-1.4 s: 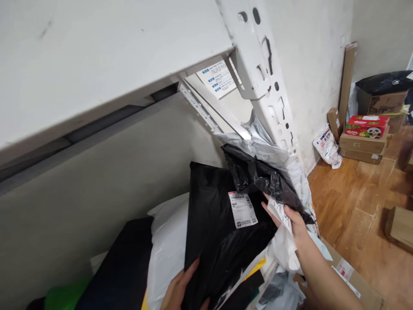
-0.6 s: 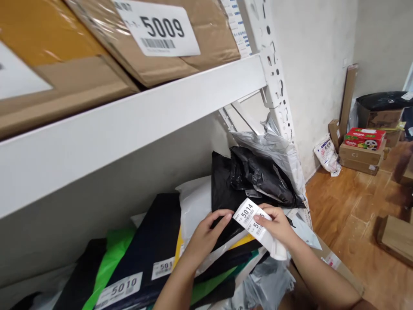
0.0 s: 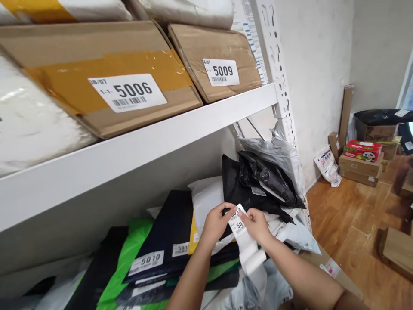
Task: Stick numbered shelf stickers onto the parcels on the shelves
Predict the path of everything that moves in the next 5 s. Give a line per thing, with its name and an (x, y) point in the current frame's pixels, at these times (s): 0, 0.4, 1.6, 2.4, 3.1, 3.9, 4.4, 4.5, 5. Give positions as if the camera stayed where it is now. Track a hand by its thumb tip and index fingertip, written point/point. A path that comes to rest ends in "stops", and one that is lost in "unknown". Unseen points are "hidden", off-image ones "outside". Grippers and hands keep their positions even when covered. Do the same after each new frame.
short white sticker backing strip: (248, 245) (249, 250) (258, 222) (260, 224) (264, 229) (278, 198) (282, 198) (283, 198) (284, 201)
number sticker 5015: (239, 226) (242, 226) (252, 197) (252, 196) (251, 196) (254, 192) stops
small glossy black mailer bag: (248, 175) (248, 175) (248, 175) (248, 175) (248, 175) (254, 166) (255, 168) (256, 168) (254, 171)
crinkled black mailer bag: (271, 177) (271, 177) (271, 177) (271, 177) (271, 177) (277, 165) (277, 168) stops
left hand: (235, 208)/(236, 209) (235, 209)/(236, 211) (251, 193)/(248, 195) (249, 195)/(251, 196) (248, 195)/(249, 198) (256, 198)/(255, 190) (254, 200)/(253, 190) (254, 200)/(254, 190) (253, 203)/(254, 186)
right hand: (237, 213)/(246, 222) (240, 224)/(250, 231) (249, 201)/(250, 204) (252, 197)/(261, 205) (255, 210)/(264, 221) (275, 189)/(276, 199) unknown

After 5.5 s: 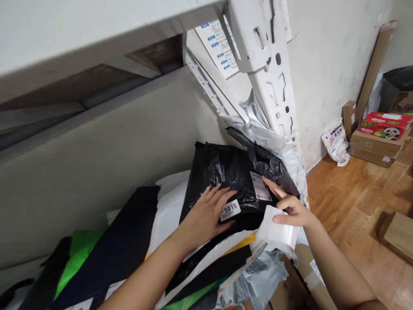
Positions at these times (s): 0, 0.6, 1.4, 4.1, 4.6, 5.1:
short white sticker backing strip: (276, 231) (301, 254) outside hidden hidden hidden
small glossy black mailer bag: (229, 177) (230, 187) (230, 187) hidden hidden hidden
crinkled black mailer bag: (270, 166) (255, 174) (255, 174) hidden hidden hidden
left hand: (232, 218)/(236, 193) (315, 284)/(300, 251) unknown
right hand: (272, 222)/(276, 228) (311, 228)/(307, 237) outside unknown

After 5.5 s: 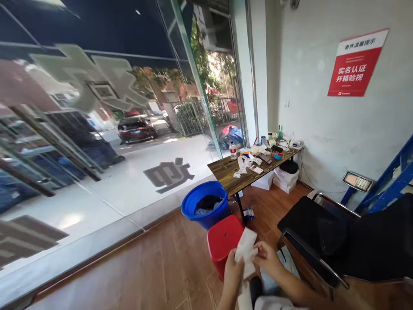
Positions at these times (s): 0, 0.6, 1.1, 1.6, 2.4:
short white sticker backing strip: (246, 254) (244, 177) (251, 152) (248, 154) (251, 151)
left hand: (244, 256)/(242, 253) (240, 177)/(238, 177) (247, 152)/(247, 153) (243, 154)/(242, 154) (245, 152)/(245, 150)
right hand: (250, 259)/(254, 251) (259, 175)/(261, 177) (258, 146)/(260, 149) (255, 151)/(253, 153) (257, 149)/(251, 150)

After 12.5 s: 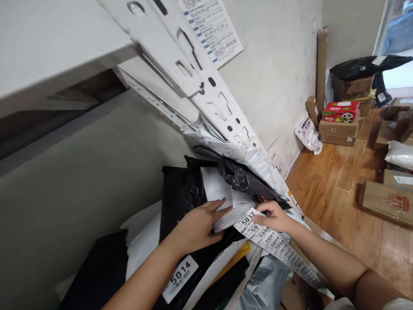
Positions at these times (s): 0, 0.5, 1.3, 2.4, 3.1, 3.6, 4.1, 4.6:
long strip of numbered stickers: (274, 244) (277, 239) (265, 251) (275, 285) (246, 254) (242, 266) (250, 278) (261, 286)
number sticker 5017: (248, 220) (250, 219) (237, 217) (231, 213) hidden hidden hidden hidden
number sticker 5018: (256, 228) (258, 227) (245, 229) (245, 241) (228, 230) (226, 231) (226, 230) (232, 234)
crinkled black mailer bag: (245, 179) (245, 178) (233, 192) stops
small white mailer bag: (223, 194) (223, 194) (211, 194) (224, 202) hidden hidden hidden hidden
left hand: (217, 232)/(233, 208) (216, 229)/(230, 217) (236, 217)/(235, 220) (226, 213)/(222, 210) (213, 244)/(215, 241) (222, 223)/(216, 235) (221, 223)/(218, 233) (225, 226)/(221, 228)
right hand: (249, 220)/(255, 226) (252, 219)/(260, 224) (240, 212)/(238, 221) (235, 229)/(253, 237) (232, 229)/(232, 235) (228, 230)/(233, 240) (229, 235)/(240, 244) (246, 247)/(265, 253)

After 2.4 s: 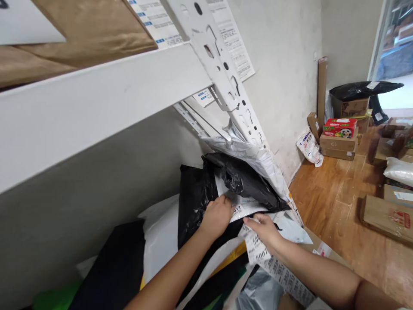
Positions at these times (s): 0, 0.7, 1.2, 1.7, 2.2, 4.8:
long strip of numbered stickers: (274, 267) (251, 237) (247, 249) (253, 261) (262, 270) outside
number sticker 5018: (250, 229) (237, 217) (234, 220) (234, 219) (239, 224) hidden
left hand: (233, 208)/(229, 206) (224, 228)/(225, 227) (232, 212)/(226, 223) (230, 214)/(226, 223) (233, 217)/(229, 219) outside/(237, 307)
right hand: (243, 217)/(256, 228) (241, 214)/(239, 223) (237, 217)/(239, 229) (237, 221)/(245, 233) (251, 233)/(266, 243) outside

